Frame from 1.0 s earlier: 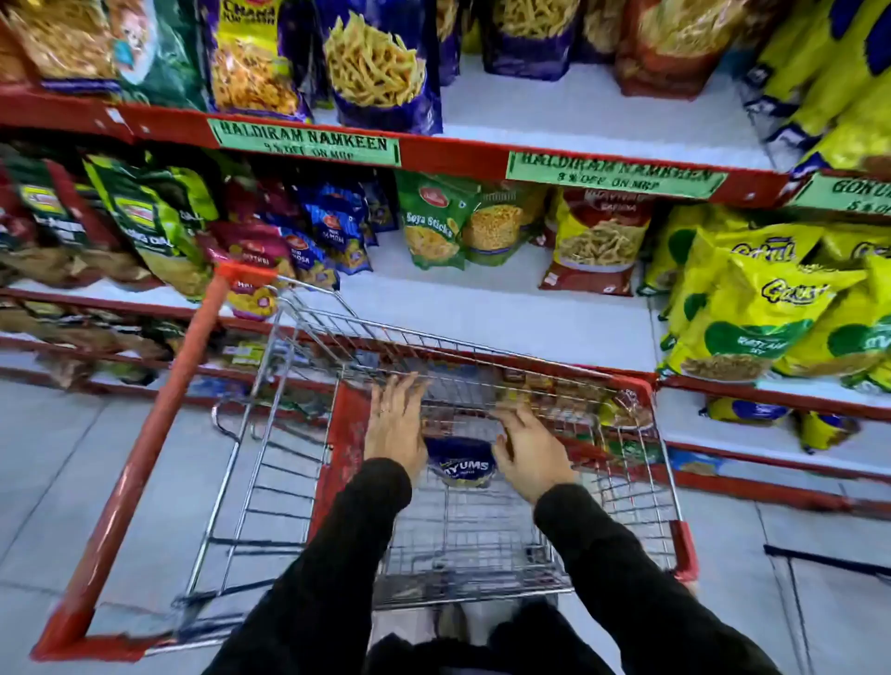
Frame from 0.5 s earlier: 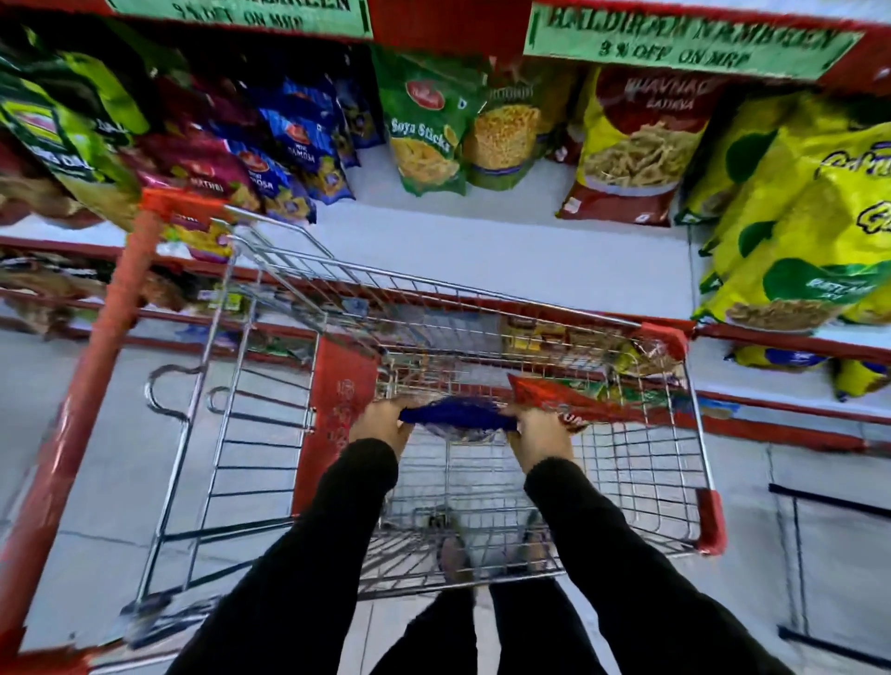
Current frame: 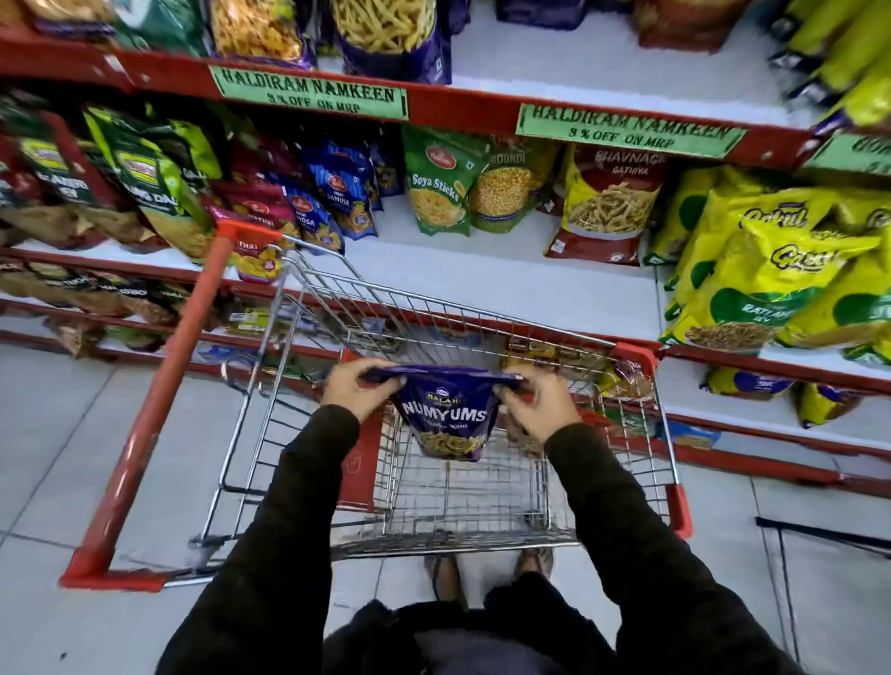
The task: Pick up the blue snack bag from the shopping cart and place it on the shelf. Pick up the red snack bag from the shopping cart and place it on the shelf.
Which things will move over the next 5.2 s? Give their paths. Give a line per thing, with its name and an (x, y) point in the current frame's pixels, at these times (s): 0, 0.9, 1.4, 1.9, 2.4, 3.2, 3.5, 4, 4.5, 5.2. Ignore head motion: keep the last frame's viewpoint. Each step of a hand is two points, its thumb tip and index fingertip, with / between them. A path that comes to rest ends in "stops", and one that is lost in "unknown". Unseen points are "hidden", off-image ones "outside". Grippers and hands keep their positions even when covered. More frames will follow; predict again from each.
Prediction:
blue Numyums snack bag: (448, 409) outside outside outside outside outside stops
red Numyums snack bag: (526, 434) (526, 434) (526, 434) (526, 434) (526, 434) (526, 434) (526, 434) (538, 424) (539, 425) (605, 280)
left hand: (401, 388)/(404, 373) outside outside outside outside (481, 10)/outside (535, 165)/(550, 146) (505, 398)/(519, 373) (514, 386)/(512, 382) (599, 184)/(591, 181)
right hand: (501, 392)/(497, 382) outside outside outside outside (650, 27)/(636, 25) (646, 157)/(626, 155) (629, 435)/(613, 406) (617, 411)/(618, 409) (770, 226)/(783, 235)

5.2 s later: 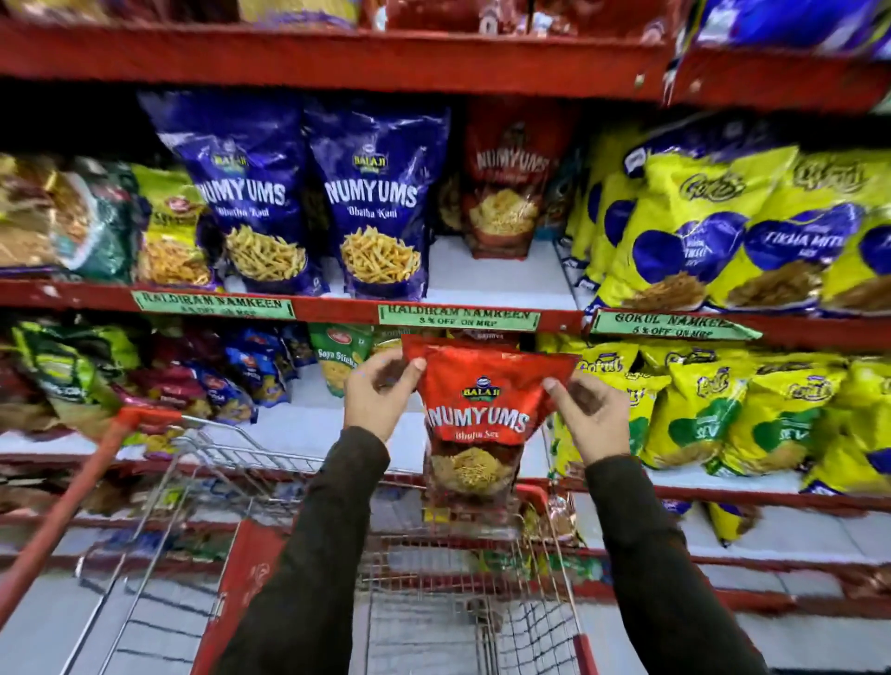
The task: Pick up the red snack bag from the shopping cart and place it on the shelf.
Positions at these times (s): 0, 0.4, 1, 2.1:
red Numyums snack bag: (477, 429) (533, 222) (538, 167) (530, 194)
left hand: (419, 365)/(415, 363) (461, 163)/(457, 167) (470, 127)/(461, 131) (484, 258)/(473, 237)
right hand: (544, 386)/(555, 392) (599, 188)/(609, 198) (579, 145)/(587, 150) (545, 255)/(538, 248)

